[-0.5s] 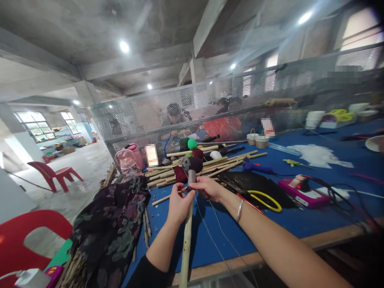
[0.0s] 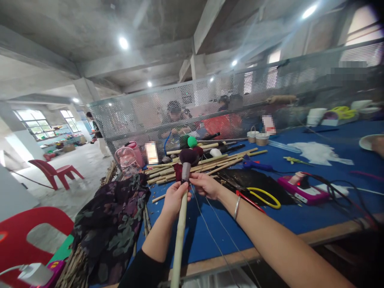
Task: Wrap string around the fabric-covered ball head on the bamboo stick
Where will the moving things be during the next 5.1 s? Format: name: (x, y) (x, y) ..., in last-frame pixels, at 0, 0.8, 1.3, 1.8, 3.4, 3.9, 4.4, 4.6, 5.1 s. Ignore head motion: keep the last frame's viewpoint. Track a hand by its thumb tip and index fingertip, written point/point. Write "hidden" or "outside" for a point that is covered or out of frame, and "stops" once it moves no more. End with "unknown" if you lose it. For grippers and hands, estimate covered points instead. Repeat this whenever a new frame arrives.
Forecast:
bamboo stick with fabric-covered ball head: (182, 220) (179, 224) (179, 224) (180, 221) (176, 228) (178, 220) (177, 219) (175, 221) (174, 222)
left hand: (189, 182)/(188, 186) (191, 188)/(184, 180) (190, 186)/(183, 179) (191, 184)/(189, 183) (192, 189)/(186, 188) (192, 189)/(186, 187) (188, 185)/(182, 184) (187, 185)/(181, 183) (184, 183)/(179, 181)

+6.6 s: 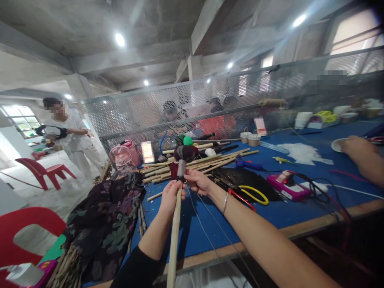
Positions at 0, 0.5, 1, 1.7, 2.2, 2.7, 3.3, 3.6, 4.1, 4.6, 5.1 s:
bamboo stick with fabric-covered ball head: (176, 218) (177, 222) (175, 222) (181, 224) (180, 219) (187, 219) (186, 219) (182, 221) (179, 222) stops
left hand: (181, 180)/(182, 185) (187, 187)/(181, 184) (180, 179)/(181, 183) (186, 184)/(181, 182) (183, 181)/(188, 184) (172, 162)/(167, 159) (190, 181)/(184, 176) (190, 178)/(188, 184) (188, 178)/(186, 187) (191, 181)/(186, 189) (188, 179)/(184, 186)
right hand: (184, 177)/(183, 176) (181, 178)/(182, 181) (181, 176)/(185, 177) (180, 180)/(183, 183) (184, 177)/(182, 179) (178, 191)/(183, 192) (183, 176)/(186, 181) (184, 175)/(184, 177) (186, 178)/(187, 180) (186, 175)/(184, 176) (185, 175)/(186, 177)

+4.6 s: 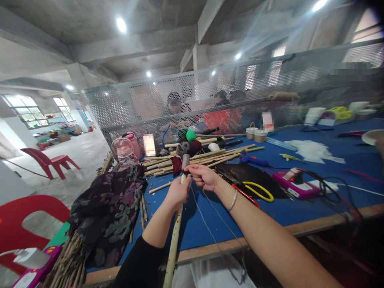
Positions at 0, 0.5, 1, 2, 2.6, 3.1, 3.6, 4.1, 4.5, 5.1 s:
bamboo stick with fabric-covered ball head: (178, 218) (180, 217) (186, 214) (178, 212) (179, 217) (175, 215) (180, 217) (178, 215) (180, 215) (184, 218)
left hand: (193, 175)/(189, 183) (191, 173)/(187, 180) (198, 178)/(194, 183) (188, 173)/(191, 178) (192, 178)/(186, 175) (187, 173)/(189, 177) (193, 178)/(187, 172) (188, 173)/(185, 170) (189, 175)/(194, 177) (191, 182)/(193, 180)

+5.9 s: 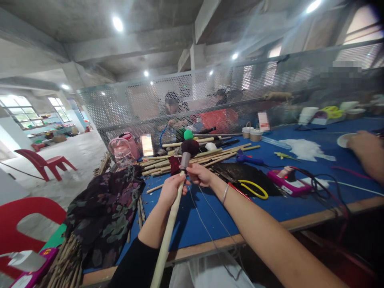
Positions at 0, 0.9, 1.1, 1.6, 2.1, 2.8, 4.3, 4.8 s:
bamboo stick with fabric-covered ball head: (173, 214) (176, 209) (176, 207) (179, 211) (176, 212) (179, 210) (160, 205) (159, 198)
thin grey string: (200, 220) (198, 212) (198, 211) (198, 213) (200, 216) (199, 214) (197, 195) (200, 190)
left hand: (186, 174)/(188, 179) (183, 174)/(179, 171) (184, 171)/(182, 171) (188, 178)/(183, 174) (183, 175)/(181, 172) (187, 176)/(184, 174) (165, 171)/(161, 170) (163, 168)/(159, 170)
right hand: (187, 168)/(186, 169) (183, 171)/(187, 173) (184, 169)/(186, 170) (183, 173)/(184, 174) (184, 170)/(189, 172) (182, 171)/(183, 174) (192, 157)/(196, 163) (173, 152)/(178, 155)

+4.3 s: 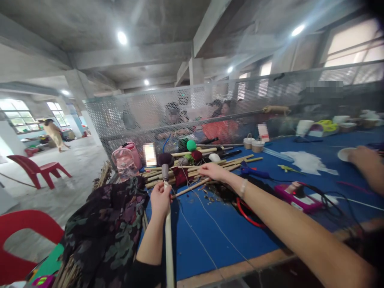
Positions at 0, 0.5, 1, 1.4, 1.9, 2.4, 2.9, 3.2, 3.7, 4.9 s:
bamboo stick with fabric-covered ball head: (168, 223) (166, 215) (167, 207) (167, 208) (167, 214) (166, 220) (166, 207) (166, 205) (165, 201) (165, 206)
thin grey string: (207, 212) (206, 204) (204, 195) (202, 188) (216, 187) (193, 205) (193, 205) (192, 194) (192, 191) (190, 199)
small grey yarn ball: (184, 162) (177, 159) (179, 160) (182, 160) (182, 160) (182, 160) (179, 160) (173, 159) stops
right hand: (199, 170)/(203, 177) (177, 162)/(182, 165) unknown

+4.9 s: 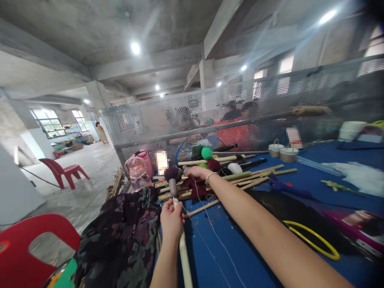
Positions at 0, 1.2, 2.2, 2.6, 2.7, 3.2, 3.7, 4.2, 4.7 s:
bamboo stick with fabric-covered ball head: (181, 230) (187, 242) (197, 261) (198, 264) (201, 265) (220, 260) (214, 264) (229, 257) (219, 257)
thin grey string: (211, 224) (217, 255) (235, 278) (237, 278) (236, 278) (243, 278) (250, 280) (249, 273) (250, 272)
left hand: (182, 200)/(177, 202) (194, 206)/(188, 203) (207, 216)/(203, 207) (209, 213)/(204, 204) (212, 213)/(205, 204) (214, 213)/(214, 209) (217, 214)/(210, 212) (223, 217)/(222, 215) (220, 220)/(215, 221)
right hand: (184, 172)/(187, 174) (241, 237)/(235, 229) (206, 197)/(208, 204) (209, 203)/(210, 206) (209, 203)/(211, 206) (214, 205)/(211, 206) (214, 205)/(219, 205) (218, 208)/(217, 208) (213, 210)/(214, 211)

